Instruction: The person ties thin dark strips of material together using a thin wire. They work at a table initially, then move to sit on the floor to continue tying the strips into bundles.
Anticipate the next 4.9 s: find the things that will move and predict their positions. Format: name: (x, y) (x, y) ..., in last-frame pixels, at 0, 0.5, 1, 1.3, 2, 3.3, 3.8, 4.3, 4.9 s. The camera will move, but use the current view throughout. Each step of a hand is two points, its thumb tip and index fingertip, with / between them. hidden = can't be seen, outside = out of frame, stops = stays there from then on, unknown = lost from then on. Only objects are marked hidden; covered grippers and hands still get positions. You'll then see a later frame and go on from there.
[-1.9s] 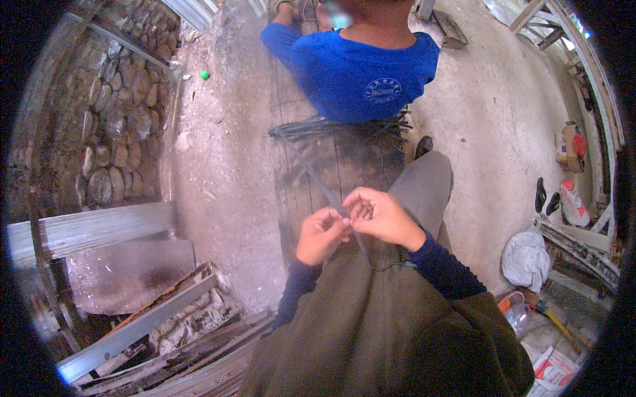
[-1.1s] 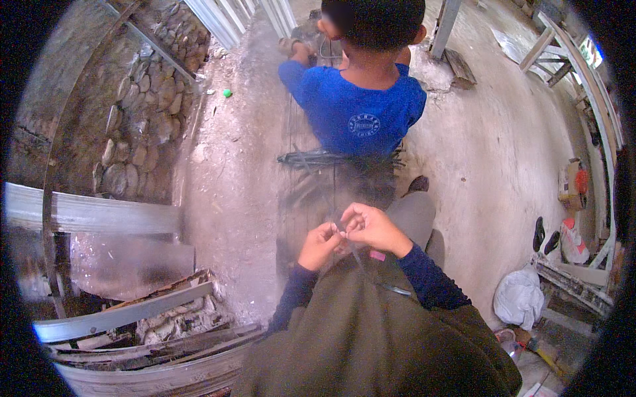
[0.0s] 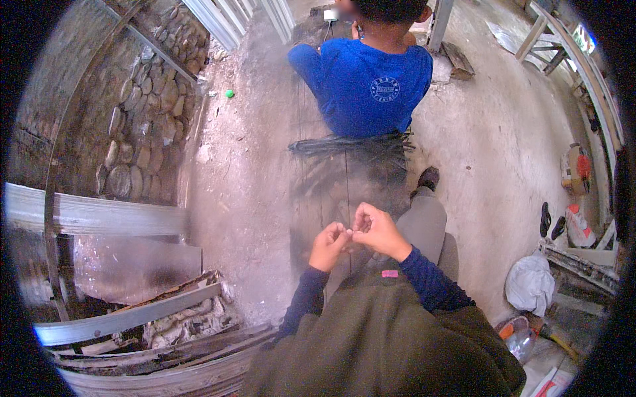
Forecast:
thin dark strip: (351, 233) (349, 240) (351, 248) (350, 251) (358, 248) (357, 237) (355, 241) (342, 233) (347, 251)
thin dark wire-like strand: hidden hidden hidden hidden hidden (338, 201) (351, 194) stops
left hand: (350, 232)/(347, 235) (346, 241)/(344, 239) (349, 247)/(347, 248) (349, 249)/(348, 251) (331, 248)/(332, 247) (323, 253)/(320, 248) (313, 250)/(314, 244) (313, 251)/(312, 247) (346, 253)/(344, 248)
right hand: (354, 233)/(359, 223) (352, 239)/(364, 233) (356, 248)/(366, 245) (356, 250)/(367, 248) (365, 239)/(370, 231) (353, 202)/(344, 199) (401, 224)/(404, 234) (446, 205)/(433, 193) (351, 253)/(352, 249)

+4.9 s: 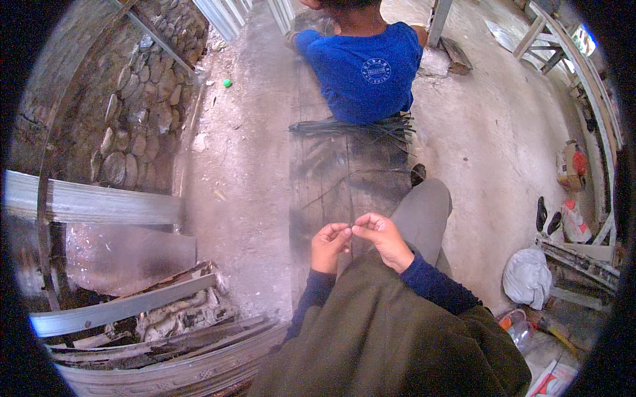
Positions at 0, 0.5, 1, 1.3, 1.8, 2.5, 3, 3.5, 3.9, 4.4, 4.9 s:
thin dark strip: (351, 228) (348, 235) (342, 235) (337, 231) (343, 245) (350, 248) (352, 245) stops
left hand: (349, 231)/(347, 227) (347, 237)/(346, 231) (342, 234)/(341, 234) (337, 233)/(338, 235) (336, 238)/(333, 239) (349, 246)/(341, 241) (355, 252)/(342, 236) (352, 246)/(332, 224) (353, 243)/(334, 226) (349, 242)/(347, 238) (352, 242)/(347, 236)
right hand: (356, 229)/(357, 225) (352, 237)/(355, 234) (353, 241)/(349, 236) (352, 248)/(345, 241) (352, 248)/(351, 248) (358, 248)/(355, 243) (355, 242)/(354, 241) stops

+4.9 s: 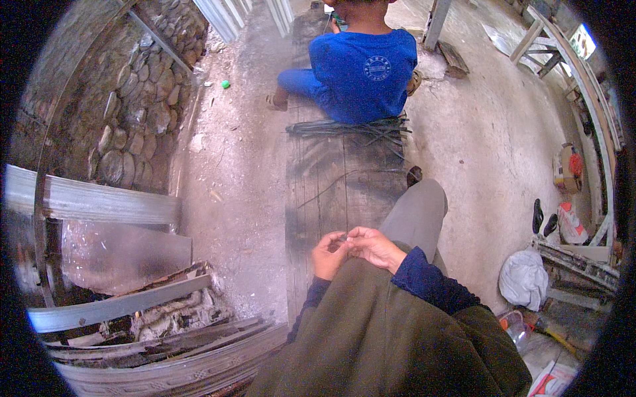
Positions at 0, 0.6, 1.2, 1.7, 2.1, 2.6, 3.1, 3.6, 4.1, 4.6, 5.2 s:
thin dark strip: (347, 239) (335, 239) (343, 233) (338, 231) (332, 231) (334, 236) (328, 226) (320, 234) (342, 235) (328, 214) (334, 220)
left hand: (347, 241)/(343, 235) (323, 230)/(323, 231) (341, 246)/(337, 229) (322, 241)/(319, 234) (319, 239)/(315, 234) (321, 241)/(315, 228) (307, 238)/(304, 235) (303, 231)/(302, 228) (331, 249)/(330, 246) (305, 226)/(301, 225) (318, 221)/(315, 221)
right hand: (351, 239)/(351, 236) (338, 239)/(343, 235) (349, 230)/(348, 224) (359, 222)/(360, 214) (357, 225)/(347, 219) (350, 231)/(346, 224) (357, 221)/(357, 216) (347, 241)/(341, 242) (349, 223)/(354, 222) (355, 209)/(356, 206) (352, 224)/(354, 220)

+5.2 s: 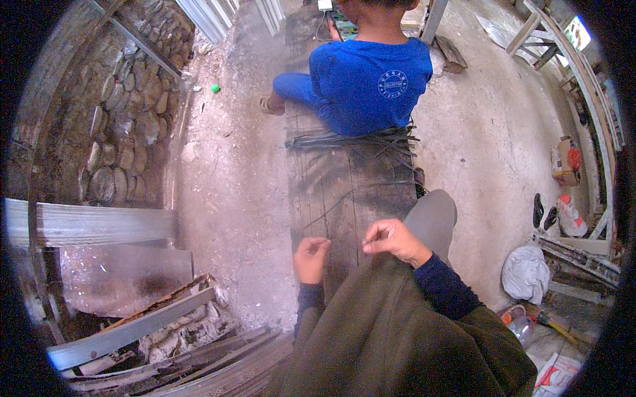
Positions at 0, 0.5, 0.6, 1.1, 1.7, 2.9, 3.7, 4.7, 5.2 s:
thin dark strip: (346, 244) (358, 241) (349, 240) (350, 254) (357, 240) (348, 251) (371, 255) (380, 256) (346, 266)
left hand: (328, 244)/(325, 243) (337, 261)/(331, 262) (323, 251)/(318, 253) (332, 247)/(330, 246) (333, 259)/(328, 258) (321, 257)/(314, 258) (357, 287)/(354, 284) (371, 284)/(369, 282) (329, 247)/(325, 249)
right hand: (366, 251)/(369, 246) (379, 222)/(380, 218) (377, 233)/(378, 229) (372, 270)/(372, 267) (384, 224)/(384, 222) (376, 250)/(375, 247) (381, 228)/(381, 222) (385, 229)/(386, 225) (379, 287)/(375, 287)

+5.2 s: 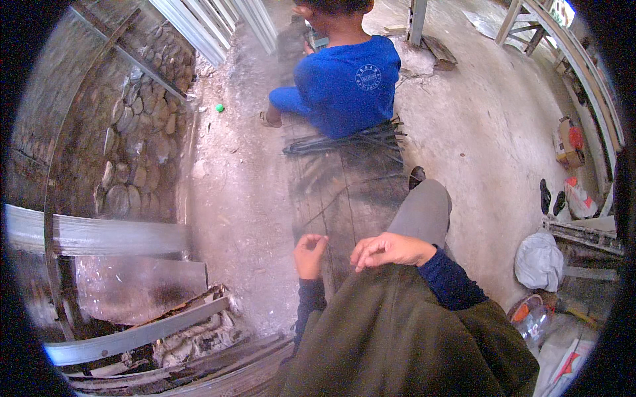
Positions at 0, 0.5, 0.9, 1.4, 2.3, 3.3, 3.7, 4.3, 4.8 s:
thin dark strip: (340, 253) (368, 255) (379, 240) (375, 234) (337, 241) (347, 231) hidden hidden hidden
thin dark wire-like strand: (349, 186) (349, 186) (349, 186) (349, 186) (349, 186) (349, 186) (356, 181) (352, 214) (355, 232)
left hand: (326, 239)/(322, 241) (354, 249)/(354, 247) (365, 262)/(369, 261) (368, 265)/(370, 267) (309, 238)/(311, 239) (323, 236)/(318, 234) (317, 223)/(312, 217) (311, 224)/(309, 223) (288, 229)/(285, 228)
right hand: (368, 267)/(365, 268) (371, 235)/(380, 233) (379, 216)/(386, 212) (373, 209)/(373, 203) (362, 226)/(366, 227) (374, 203)/(376, 196) (396, 181)/(396, 173) (390, 239)/(387, 237) (432, 235)/(429, 236)

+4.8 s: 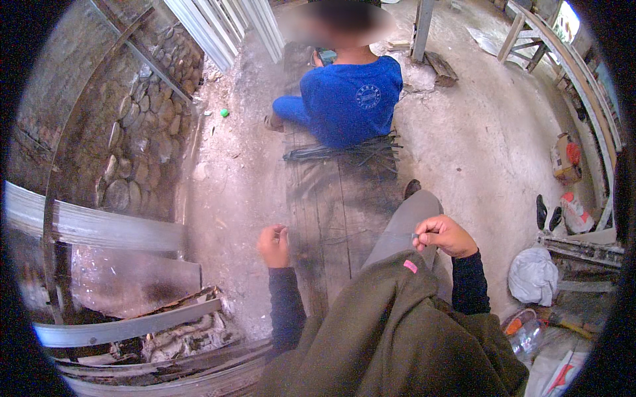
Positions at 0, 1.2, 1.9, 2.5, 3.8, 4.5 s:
thin dark wire-like strand: (348, 234) (360, 236) (353, 237) (349, 251) (358, 249) (353, 254)
left hand: (284, 230)/(282, 230) (358, 245)/(357, 239) (354, 246)/(352, 242) (345, 247)/(346, 246) (359, 257)/(342, 234) (355, 258)/(337, 233)
right hand: (420, 240)/(417, 240) (362, 238)/(365, 236) (361, 242)/(361, 236) (359, 259)/(355, 254) (362, 243)/(362, 242) (360, 255)/(357, 250)

